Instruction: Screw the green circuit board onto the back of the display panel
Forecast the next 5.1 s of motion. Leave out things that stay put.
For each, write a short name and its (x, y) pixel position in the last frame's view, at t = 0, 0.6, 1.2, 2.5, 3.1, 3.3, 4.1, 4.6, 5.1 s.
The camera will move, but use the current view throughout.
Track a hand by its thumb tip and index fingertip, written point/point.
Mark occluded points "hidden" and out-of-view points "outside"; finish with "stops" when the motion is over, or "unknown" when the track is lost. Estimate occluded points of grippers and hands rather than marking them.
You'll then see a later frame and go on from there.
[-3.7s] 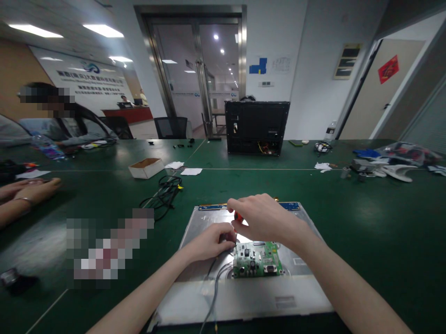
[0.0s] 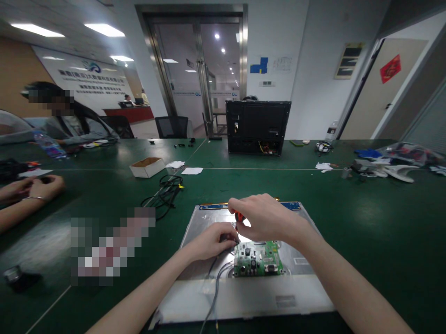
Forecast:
right hand: (240, 224)/(236, 218) (237, 220)/(235, 214) (237, 222)/(236, 217) (239, 217)/(237, 213) (238, 219)/(234, 214) (239, 220)/(234, 215) (236, 217)/(236, 212) (237, 217)/(236, 210) (238, 214)/(238, 207)

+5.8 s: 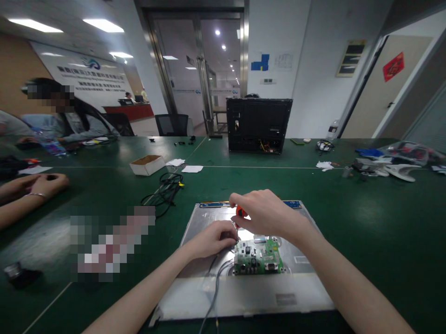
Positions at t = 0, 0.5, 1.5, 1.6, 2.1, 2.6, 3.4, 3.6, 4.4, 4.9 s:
red-handled screwdriver: (241, 213) (241, 213) (241, 214) (240, 215) (240, 214) (242, 211) (244, 206) (245, 206) (248, 229) (254, 236)
left hand: (234, 243)/(236, 245) (234, 243)/(237, 245) (235, 243)/(238, 245) (235, 243)/(238, 243) (235, 243)/(237, 243) (234, 244)/(235, 244) (232, 233)/(239, 233) (231, 233)/(235, 237) (227, 268)/(235, 274) (232, 274)/(238, 280)
right hand: (236, 217)/(235, 210) (235, 217)/(237, 209) (232, 222)/(237, 212) (235, 221)/(235, 214) (236, 217)/(233, 211) (236, 214)/(236, 207) (237, 209)/(240, 203) (238, 209)/(241, 203) (241, 237)/(238, 226) (247, 244)/(245, 235)

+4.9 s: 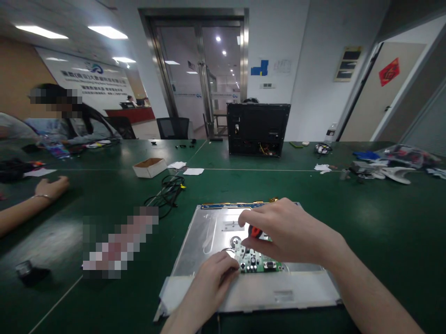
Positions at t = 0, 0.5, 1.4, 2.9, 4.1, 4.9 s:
red-handled screwdriver: (254, 234) (251, 237) (252, 237) (242, 248) stops
right hand: (248, 240)/(246, 232) (245, 243)/(244, 237) (246, 244)/(246, 238) (235, 258)/(237, 249) (241, 257)/(238, 250) (239, 254)/(238, 248)

